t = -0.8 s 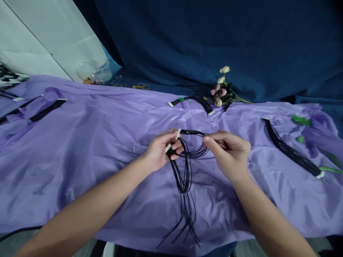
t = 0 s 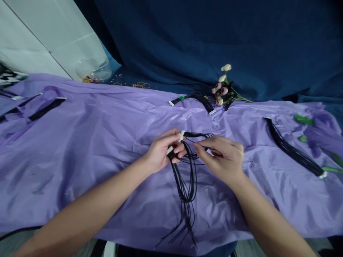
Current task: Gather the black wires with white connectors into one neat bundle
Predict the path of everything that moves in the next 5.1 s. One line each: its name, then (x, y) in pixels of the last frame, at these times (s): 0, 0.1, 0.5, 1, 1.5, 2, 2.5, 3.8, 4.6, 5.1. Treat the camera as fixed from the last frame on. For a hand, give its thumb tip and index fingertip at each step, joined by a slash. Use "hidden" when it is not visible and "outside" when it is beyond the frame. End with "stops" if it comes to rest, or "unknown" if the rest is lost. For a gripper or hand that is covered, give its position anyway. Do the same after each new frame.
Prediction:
black wire harness with white connectors: (189, 157) (189, 157) (190, 157) (187, 153) (186, 149) (187, 149) (188, 148) (191, 158) stops
left hand: (182, 135)/(181, 140) (182, 136)/(180, 140) (185, 136)/(181, 143) (178, 131)/(180, 135) (176, 130)/(176, 133) (176, 130)/(176, 133) (176, 129)/(177, 131) (183, 137)/(182, 141) stops
right hand: (198, 146)/(198, 149) (198, 145)/(197, 149) (195, 146)/(192, 145) (203, 143)/(203, 140) (179, 161)/(178, 161) (182, 153)/(185, 155) (224, 128)/(218, 124) (198, 146)/(199, 159) (196, 151)/(203, 162) (196, 152)/(197, 160)

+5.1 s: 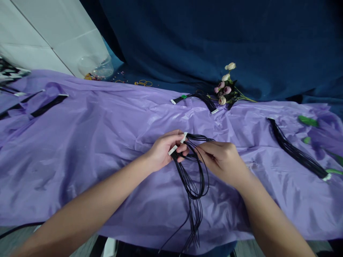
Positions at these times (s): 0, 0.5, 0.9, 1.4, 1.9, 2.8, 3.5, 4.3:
black wire harness with white connectors: (192, 157) (192, 157) (192, 157) (192, 158) (191, 158) (175, 146) (178, 150) (184, 148)
left hand: (186, 137)/(183, 140) (186, 137)/(182, 141) (186, 137)/(182, 141) (188, 137)/(183, 141) (188, 137)/(184, 141) (168, 125)/(169, 128) stops
right hand: (198, 152)/(200, 159) (197, 152)/(193, 152) (198, 151)/(195, 152) (196, 149)/(195, 149) (197, 148)/(194, 148) (173, 161)/(176, 160) (181, 150)/(182, 153) (196, 163)/(190, 162)

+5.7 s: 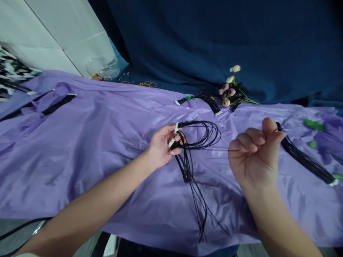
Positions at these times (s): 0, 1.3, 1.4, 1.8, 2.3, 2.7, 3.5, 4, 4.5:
black wire harness with white connectors: (186, 148) (194, 154) (194, 154) (195, 153) (196, 155) (196, 156) (195, 148) stops
left hand: (178, 128)/(178, 131) (187, 135)/(186, 136) (187, 135)/(186, 136) (187, 134)/(185, 135) (189, 135)/(187, 137) (192, 137)/(192, 141) (181, 128)/(184, 130) stops
right hand: (273, 134)/(262, 124) (209, 145)/(210, 146) (209, 145)/(209, 146) (208, 146)/(206, 147) (206, 144)/(205, 145) (201, 147)/(199, 145) (194, 155)/(195, 156) (192, 153)/(191, 156) (232, 131)/(226, 131)

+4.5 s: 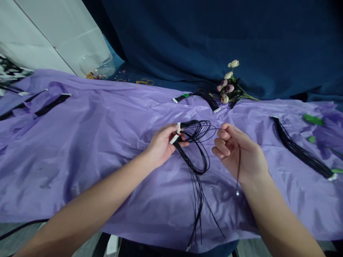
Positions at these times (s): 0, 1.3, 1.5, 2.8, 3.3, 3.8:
black wire harness with white connectors: (194, 146) (194, 150) (194, 150) (196, 156) (186, 146) (184, 145)
left hand: (178, 127)/(181, 127) (186, 134)/(185, 134) (186, 133)/(185, 134) (191, 138)/(191, 141) (179, 128)/(180, 131) (174, 127)/(173, 129)
right hand: (230, 128)/(224, 128) (208, 144)/(206, 145) (207, 145)/(206, 147) (201, 149)/(196, 143) (204, 156)/(207, 156) (184, 154)/(182, 158)

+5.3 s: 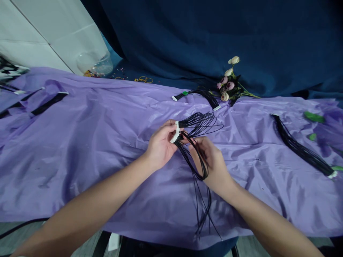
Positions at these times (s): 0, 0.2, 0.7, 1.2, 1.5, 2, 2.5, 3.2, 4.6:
black wire harness with white connectors: (193, 144) (193, 144) (190, 144) (187, 145) (188, 148) (189, 148) (195, 150) (197, 154) (195, 142)
left hand: (178, 128)/(178, 127) (177, 127)/(178, 126) (178, 128)/(179, 126) (181, 131)/(182, 131) (182, 132)/(182, 131) (183, 132)/(182, 131) (185, 133)/(184, 134) (189, 136)/(189, 138) (178, 126)/(180, 127)
right hand: (191, 147)/(191, 146) (202, 140)/(202, 141) (256, 124)/(235, 121) (234, 139)/(232, 134) (211, 149)/(208, 149) (212, 148)/(211, 151) (211, 145)/(207, 143) (200, 146)/(202, 144) (204, 149)/(203, 149)

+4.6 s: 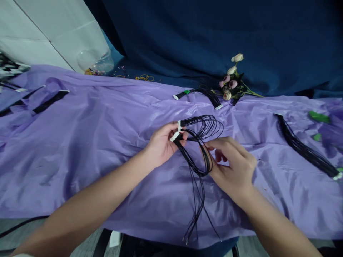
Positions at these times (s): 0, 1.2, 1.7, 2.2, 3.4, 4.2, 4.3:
black wire harness with white connectors: (197, 141) (198, 140) (201, 143) (202, 149) (200, 151) (194, 143) (194, 143)
left hand: (180, 125)/(182, 126) (179, 126)/(180, 124) (183, 130)/(185, 128) (189, 134)/(190, 135) (189, 136)/(191, 137) (179, 127)/(182, 126) (178, 126)/(181, 126)
right hand: (207, 149)/(205, 148) (243, 133)/(228, 128) (307, 126)/(278, 125) (218, 143)/(219, 145) (210, 148)/(205, 142) (212, 157)/(216, 157) (200, 158)/(200, 157)

